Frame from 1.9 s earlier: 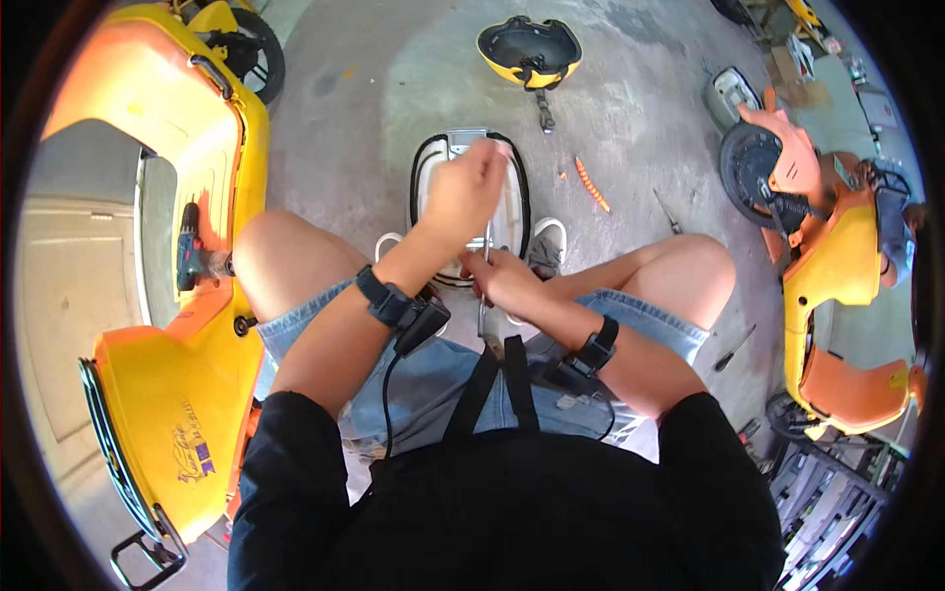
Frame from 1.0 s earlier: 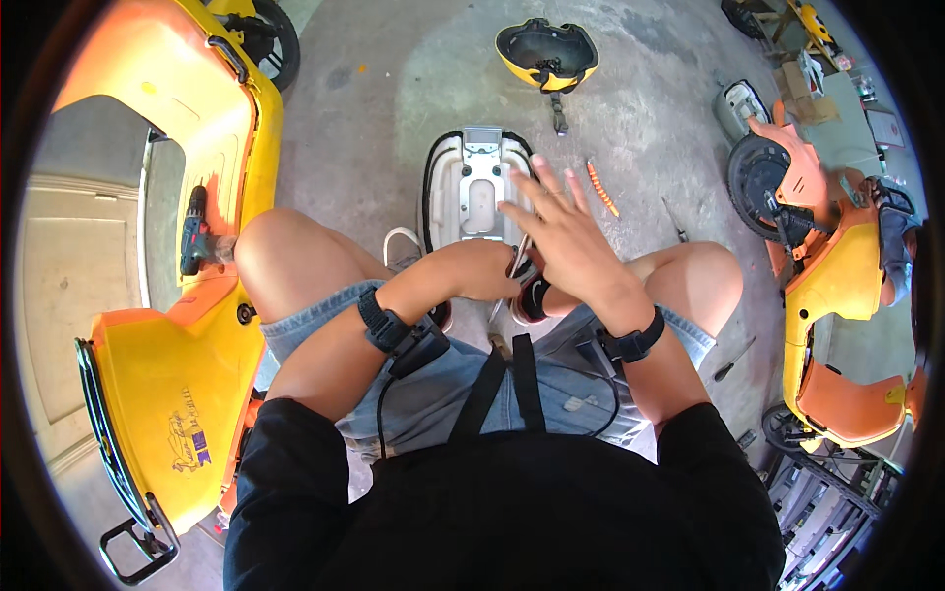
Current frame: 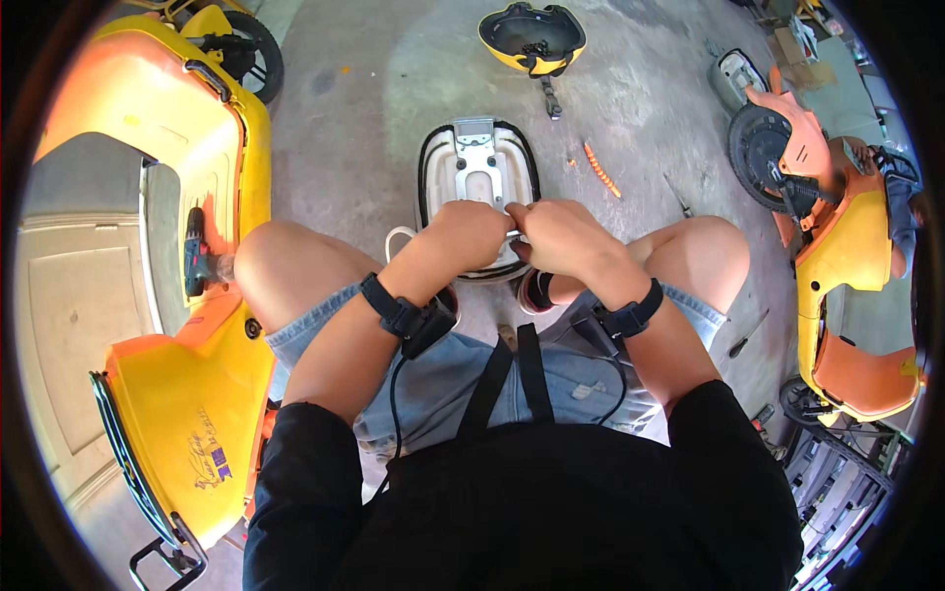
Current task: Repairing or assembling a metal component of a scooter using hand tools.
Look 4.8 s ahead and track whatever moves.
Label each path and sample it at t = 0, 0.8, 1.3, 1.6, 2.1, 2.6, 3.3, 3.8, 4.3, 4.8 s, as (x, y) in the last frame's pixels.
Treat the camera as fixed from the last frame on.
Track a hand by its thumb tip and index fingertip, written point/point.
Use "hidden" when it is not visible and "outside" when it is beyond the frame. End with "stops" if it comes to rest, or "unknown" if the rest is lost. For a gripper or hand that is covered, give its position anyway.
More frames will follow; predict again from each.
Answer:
silver T-handle socket wrench: (511, 233) (507, 227) (510, 232) (500, 224) (498, 248) (516, 250) (504, 240) (497, 201) (462, 217) (462, 217)
left hand: (483, 240)/(499, 234) (490, 217)/(492, 203) (497, 223)/(507, 203) (493, 195)/(486, 166) (538, 171)/(510, 190) (587, 200)/(567, 203) (546, 159)/(538, 157) (481, 163)/(473, 164) (416, 199)/(408, 200) (437, 218)/(432, 220)
right hand: (522, 241)/(530, 229) (508, 243)/(518, 241) (496, 251)/(504, 259) (497, 240)/(508, 255) (483, 249)/(497, 263) (492, 251)/(489, 262) (486, 247)/(489, 254) (508, 210)/(513, 218) (482, 211)/(486, 213) (475, 214)/(473, 226)

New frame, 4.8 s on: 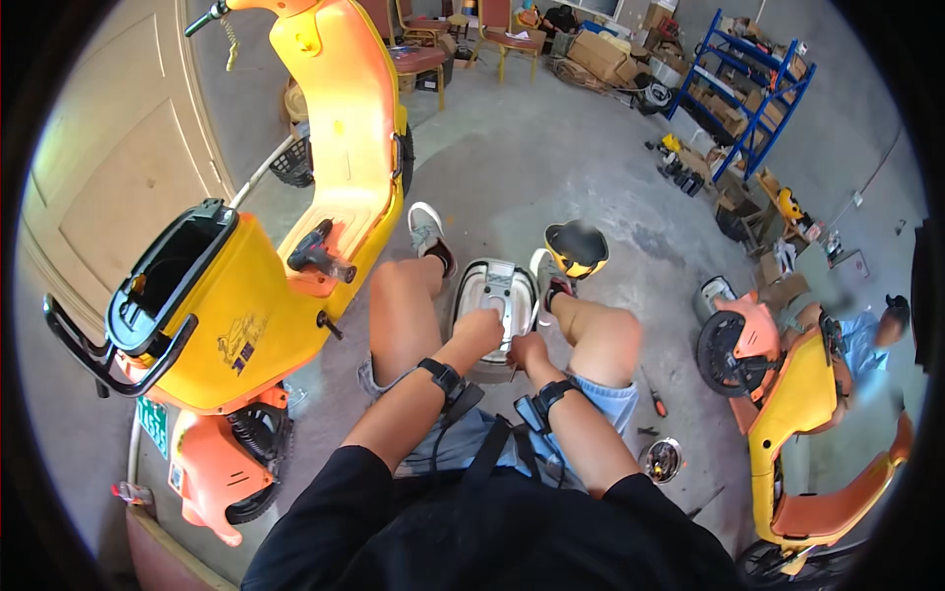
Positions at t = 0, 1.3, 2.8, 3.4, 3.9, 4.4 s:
silver T-handle socket wrench: (506, 334) (511, 319) (485, 308) (503, 313) (494, 329) (511, 326)
left hand: (497, 320)/(490, 324) (471, 388)/(473, 380) (442, 300)/(444, 297) (459, 332)/(465, 330) (485, 337)/(490, 361) (497, 334)/(494, 351)
right hand: (512, 340)/(507, 348) (509, 312)/(516, 317) (480, 316)/(485, 326) (498, 309)/(508, 315) (505, 290)/(507, 290) (524, 287)/(526, 289)

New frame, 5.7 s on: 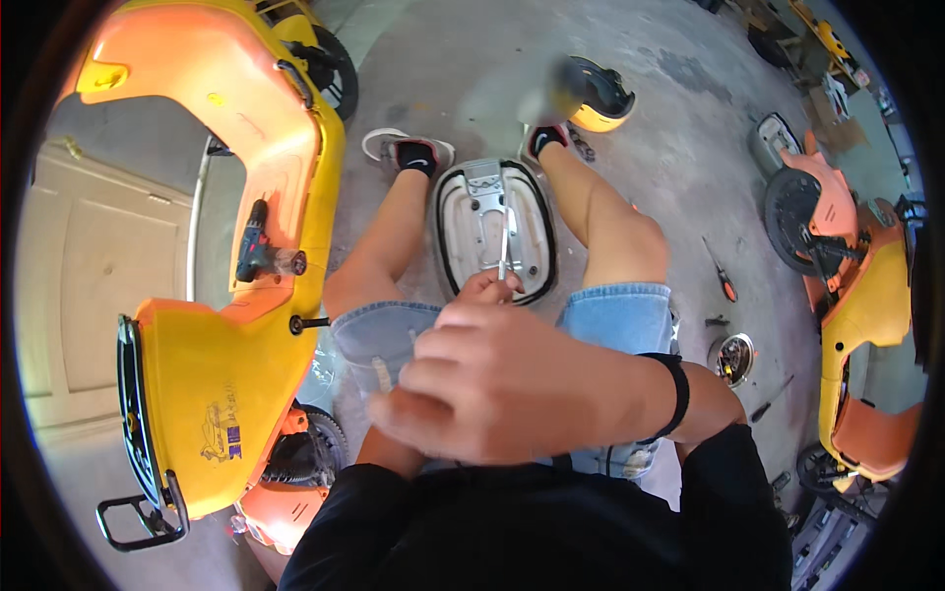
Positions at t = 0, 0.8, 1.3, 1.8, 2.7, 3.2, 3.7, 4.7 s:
silver T-handle socket wrench: (503, 254) (492, 248) (496, 241) (495, 260) (474, 298) (471, 294) (472, 274) (509, 268)
left hand: (493, 274)/(499, 283) (502, 277)/(508, 294) (507, 275)/(516, 283) (510, 278)/(516, 292) (469, 270)/(474, 279) (479, 265)/(483, 271) (486, 273)/(482, 281) (479, 273)/(467, 275)
right hand: (428, 424)/(405, 397) outside/(467, 573) (492, 372)/(465, 350) (504, 256)/(479, 236) (509, 303)/(511, 299) (492, 306)/(502, 303) (497, 288)/(506, 284) (523, 276)/(522, 273)

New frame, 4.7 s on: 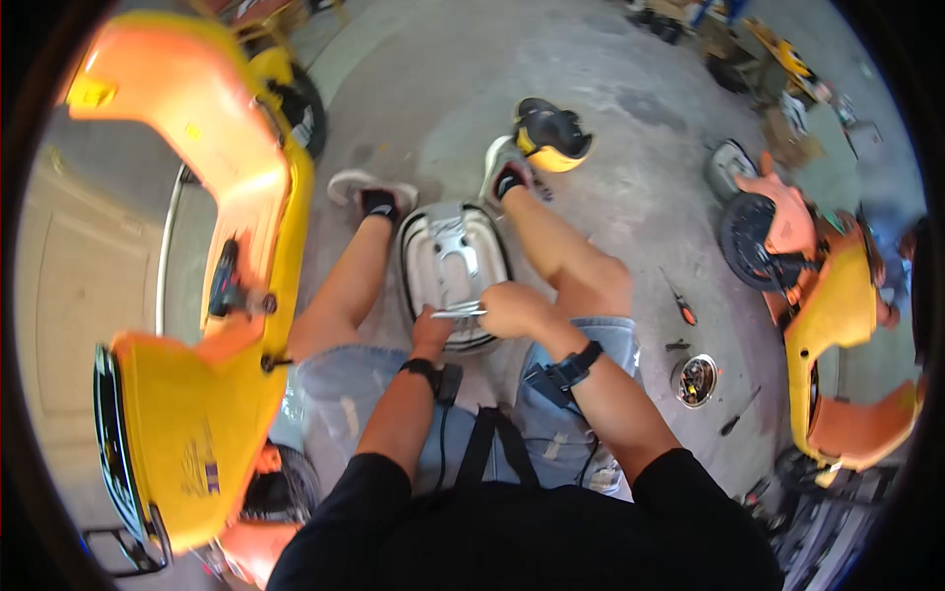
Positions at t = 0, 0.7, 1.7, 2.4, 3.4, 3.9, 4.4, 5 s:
silver T-handle socket wrench: (467, 312) (463, 313) (436, 315) (432, 315) (429, 318) (430, 305) (408, 305) (449, 291)
left hand: (440, 316)/(427, 318) (450, 321)/(435, 316) (421, 325)/(418, 321) (429, 328)/(417, 329) (436, 323)/(430, 320) (431, 322)/(430, 324) (425, 322)/(412, 322) (432, 328)/(425, 319)
right hand: (481, 319)/(480, 316) (487, 317)/(486, 318) (471, 320)/(471, 316) (465, 322)/(465, 317) (453, 322)/(455, 321) (464, 312)/(468, 307) (456, 311)/(457, 307) (471, 301)/(472, 298)

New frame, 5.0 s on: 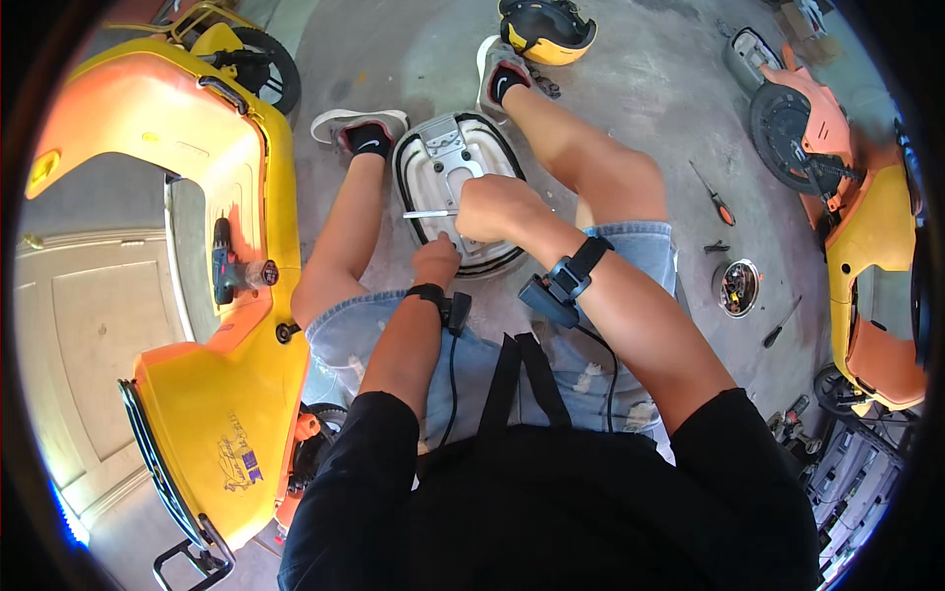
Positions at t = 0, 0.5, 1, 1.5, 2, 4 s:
silver T-handle socket wrench: (446, 214) (436, 213) (441, 213) (434, 196) (448, 209) (419, 224)
left hand: (446, 251)/(437, 243) (447, 248)/(435, 253) (446, 243)/(445, 251) (450, 252)/(436, 251) (446, 249)/(439, 259) (454, 254)/(454, 263)

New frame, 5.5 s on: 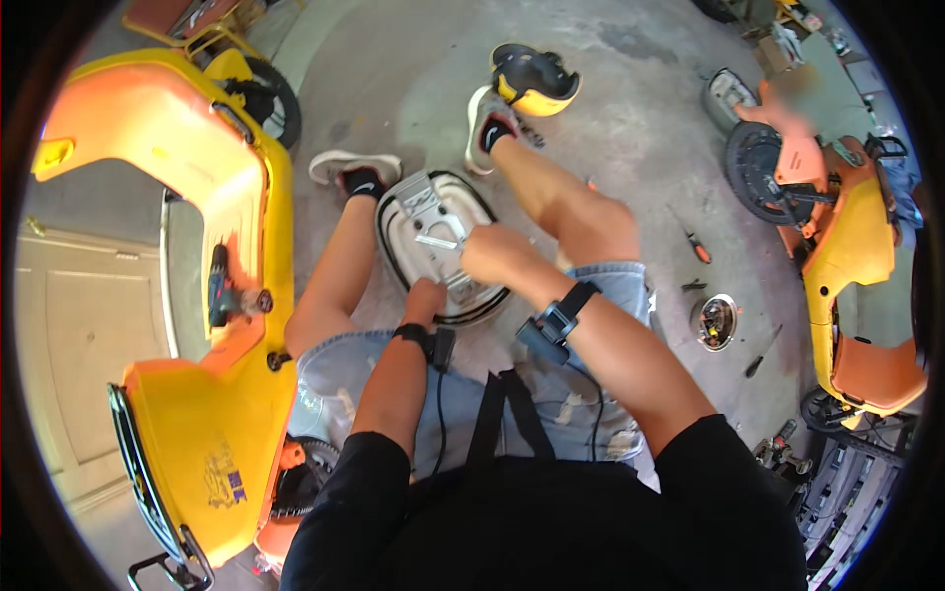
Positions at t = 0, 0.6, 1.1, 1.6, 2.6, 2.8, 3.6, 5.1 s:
silver T-handle socket wrench: (450, 245) (467, 246) (473, 246) (447, 252) (459, 259) (454, 250) (460, 240) (478, 235)
right hand: (496, 257)/(500, 259) (490, 258)/(492, 260) (496, 267)/(499, 266) (482, 272)/(489, 274) (494, 277)/(503, 287) (486, 274)/(493, 280) (489, 272)/(493, 272) (502, 273)/(500, 265)

